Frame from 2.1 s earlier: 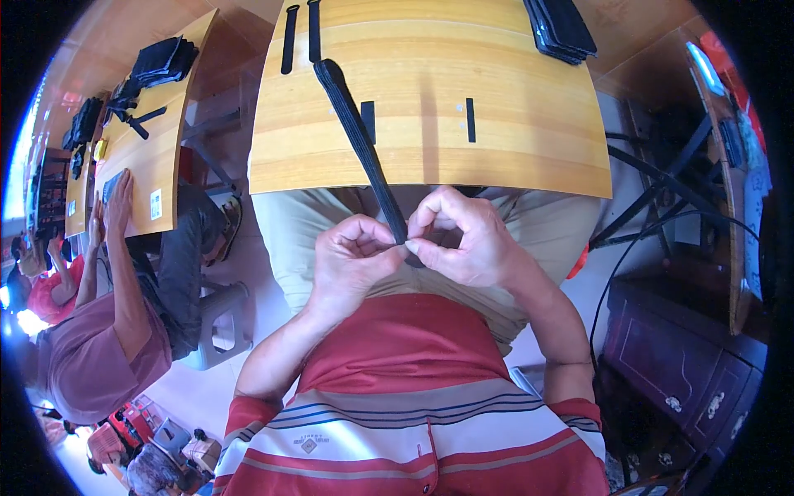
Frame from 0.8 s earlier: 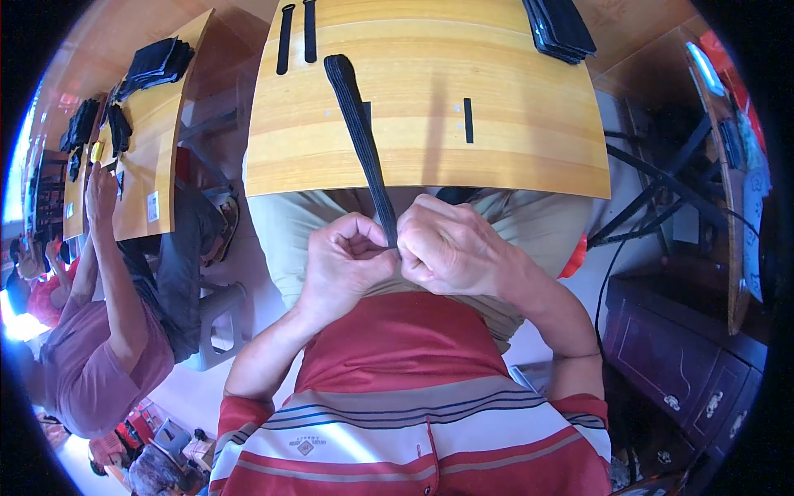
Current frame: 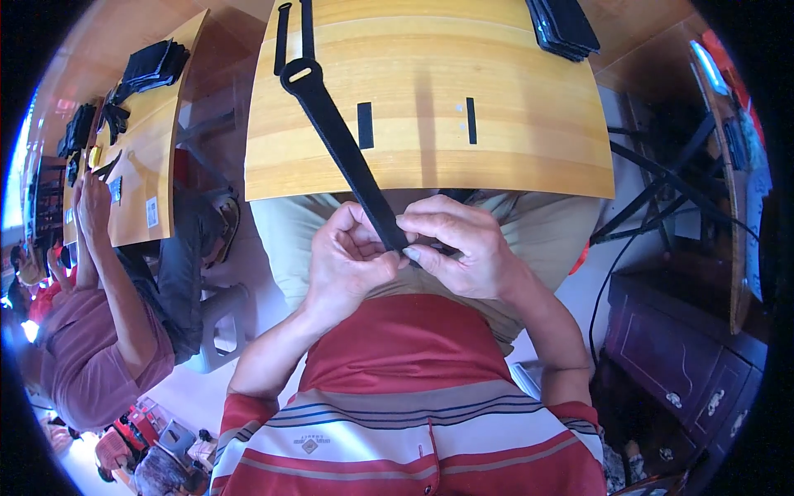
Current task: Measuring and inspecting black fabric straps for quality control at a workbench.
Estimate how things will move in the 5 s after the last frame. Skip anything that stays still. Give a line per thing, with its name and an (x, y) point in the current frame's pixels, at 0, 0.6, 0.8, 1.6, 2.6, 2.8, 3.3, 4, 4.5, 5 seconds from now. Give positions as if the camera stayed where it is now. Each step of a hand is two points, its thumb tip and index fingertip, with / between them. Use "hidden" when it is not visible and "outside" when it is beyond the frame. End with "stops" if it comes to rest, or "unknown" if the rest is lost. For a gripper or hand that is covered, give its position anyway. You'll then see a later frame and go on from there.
stack of black hook-and-loop straps: (346, 154) (338, 151) (333, 155) (354, 147) (427, 160) (381, 150) (364, 149) (338, 229) (323, 218) (320, 203)
single black strap with slotted head: hidden hidden hidden hidden hidden hidden hidden outside (347, 30) (336, 18)
left hand: (402, 254)/(388, 226) (398, 245)/(381, 228) (399, 242)/(382, 227) (395, 250)/(381, 235) (383, 267)/(382, 240) (384, 261)/(386, 239) (385, 251)/(401, 241) (335, 314)/(350, 302) (328, 300)/(343, 284) (328, 289)/(342, 268)
right hand: (415, 248)/(406, 222) (415, 243)/(409, 231) (417, 241)/(410, 231) (408, 246)/(409, 238) (407, 248)/(413, 242) (398, 253)/(403, 247) (390, 244)/(388, 233) outside (377, 73)/(383, 69) (355, 59)/(358, 52)

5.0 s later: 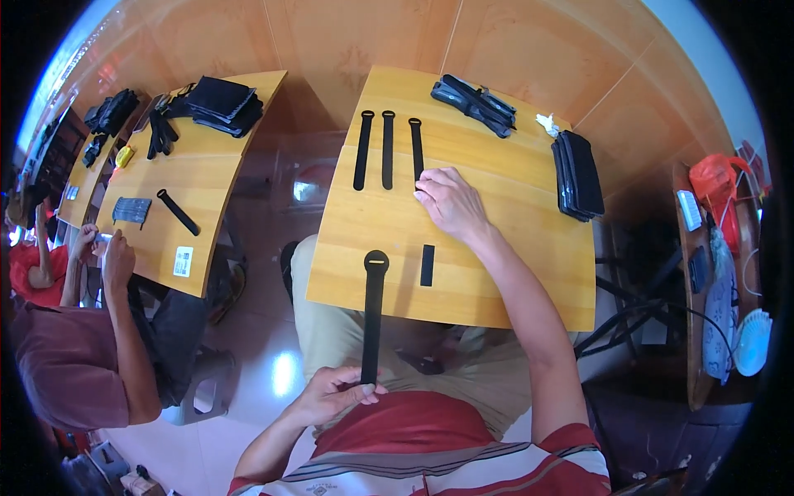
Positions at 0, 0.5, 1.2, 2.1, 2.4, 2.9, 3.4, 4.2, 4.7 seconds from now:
stack of black hook-and-loop straps: (372, 317) (377, 310) (437, 266) (426, 305) (430, 307) (429, 306) (393, 304) stops
left hand: (369, 390)/(381, 374) (376, 384)/(388, 365) (418, 348)/(422, 336) (437, 394)/(429, 384) (442, 396)/(434, 386) (445, 397)/(432, 384) (428, 376)/(416, 370) (428, 376)/(420, 368) (423, 382)/(417, 376)
right hand: (421, 196)/(423, 188) (416, 186)/(418, 179) (440, 305)/(451, 290) (440, 334)/(443, 318) (443, 336)/(447, 322) (441, 335)/(441, 325) (442, 375)/(440, 361) (452, 374)/(449, 362) (439, 381)/(447, 380)

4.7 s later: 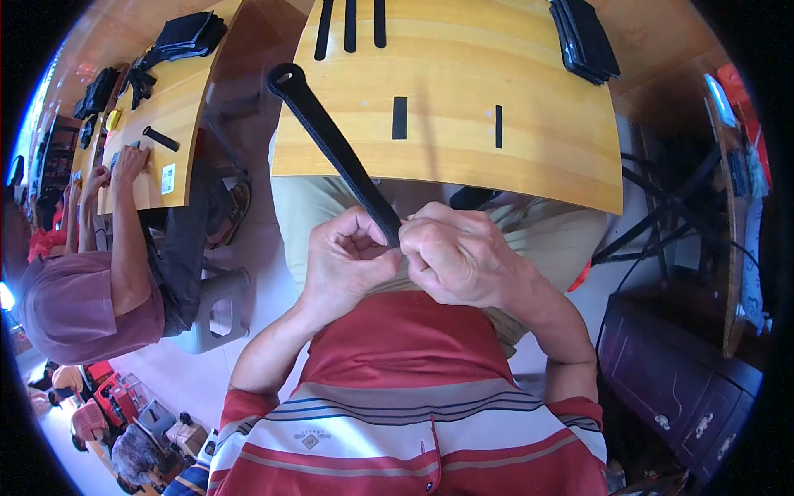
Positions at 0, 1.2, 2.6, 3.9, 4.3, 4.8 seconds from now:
stack of black hook-and-loop straps: (340, 154) (371, 160) (379, 156) (378, 164) (390, 238) (353, 212)
single black strap with slotted head: hidden hidden hidden hidden (649, 16) (423, 19)
left hand: (397, 254)/(386, 243) (396, 264)/(383, 255) (393, 261)/(402, 237) (387, 264)/(396, 253) (358, 310)/(364, 311) (345, 291)/(356, 283)
right hand: (413, 250)/(416, 244) (410, 263)/(406, 245) (404, 265)/(408, 248) (383, 264)/(384, 253) unknown

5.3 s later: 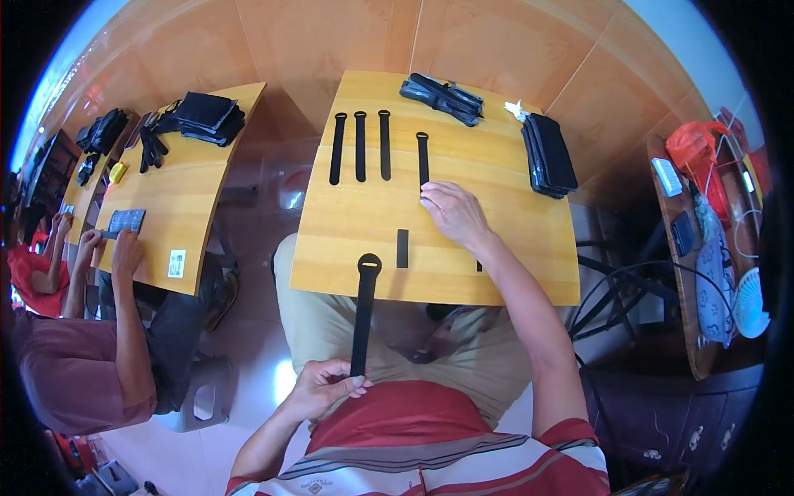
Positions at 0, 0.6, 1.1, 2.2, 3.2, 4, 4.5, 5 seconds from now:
stack of black hook-and-loop straps: (363, 316) (365, 308) (362, 297) (403, 277) (399, 288) (395, 284) (384, 283) (380, 284)
single black strap with slotted head: (423, 162) (410, 143) (409, 141) (412, 161) stops
left hand: (359, 381)/(367, 373) (363, 372)/(371, 366) (366, 364)/(373, 355) (409, 361)/(423, 334) (420, 368)/(428, 343) (419, 362)/(425, 340) (414, 353)/(416, 325) (415, 353)/(416, 329)
right hand: (426, 201)/(427, 196) (412, 182)/(412, 176) (412, 177)/(411, 169) (417, 313)/(417, 294) (416, 324)/(413, 307) (413, 326)/(409, 309) (429, 348)/(423, 339) (430, 348)/(424, 340)

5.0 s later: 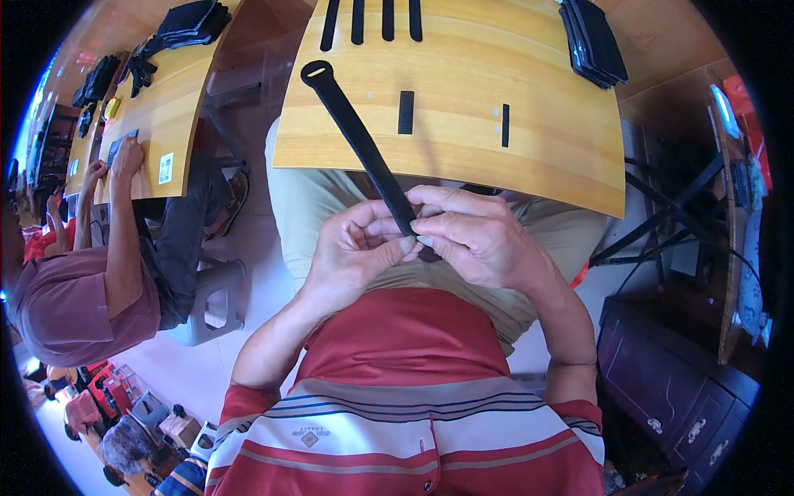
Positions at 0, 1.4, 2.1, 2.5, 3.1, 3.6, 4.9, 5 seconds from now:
stack of black hook-and-loop straps: (366, 150) (381, 140) (384, 140) (384, 144) (378, 148) (355, 150) (369, 146) (369, 146)
left hand: (410, 242)/(414, 210) (407, 235)/(413, 206) (400, 236)/(408, 212) (399, 238)/(406, 216) (402, 247)/(407, 228) (396, 243)/(398, 231) (383, 249)/(388, 241) (382, 247)/(387, 240)
right hand: (432, 237)/(422, 225) (427, 231)/(432, 231) (418, 237)/(427, 235) (422, 237)/(427, 234) (423, 244)/(415, 223) (415, 252)/(409, 225) (397, 257)/(401, 240) (394, 259)/(400, 239)

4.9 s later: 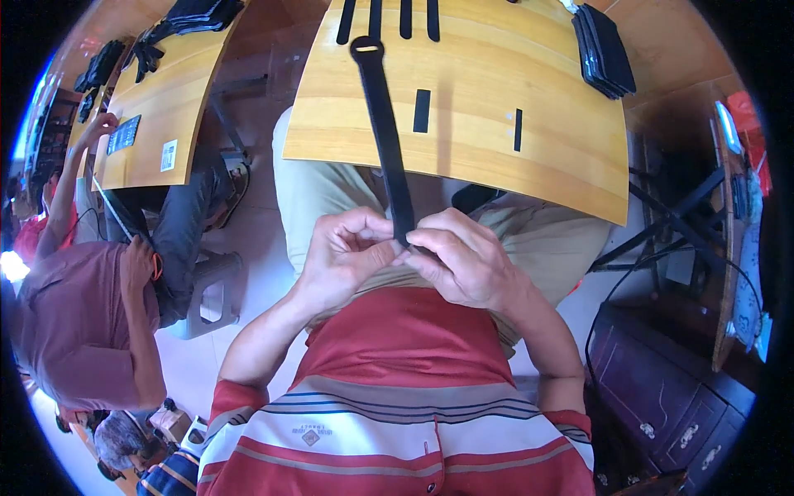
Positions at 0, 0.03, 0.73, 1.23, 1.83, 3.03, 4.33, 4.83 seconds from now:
stack of black hook-and-loop straps: (388, 141) (388, 141) (391, 141) (388, 138) (404, 140) (412, 150) stops
right hand: (411, 255)/(418, 238) (407, 257)/(417, 237) (420, 238)/(422, 226) (424, 236)/(426, 227) (427, 237)/(432, 227) stops

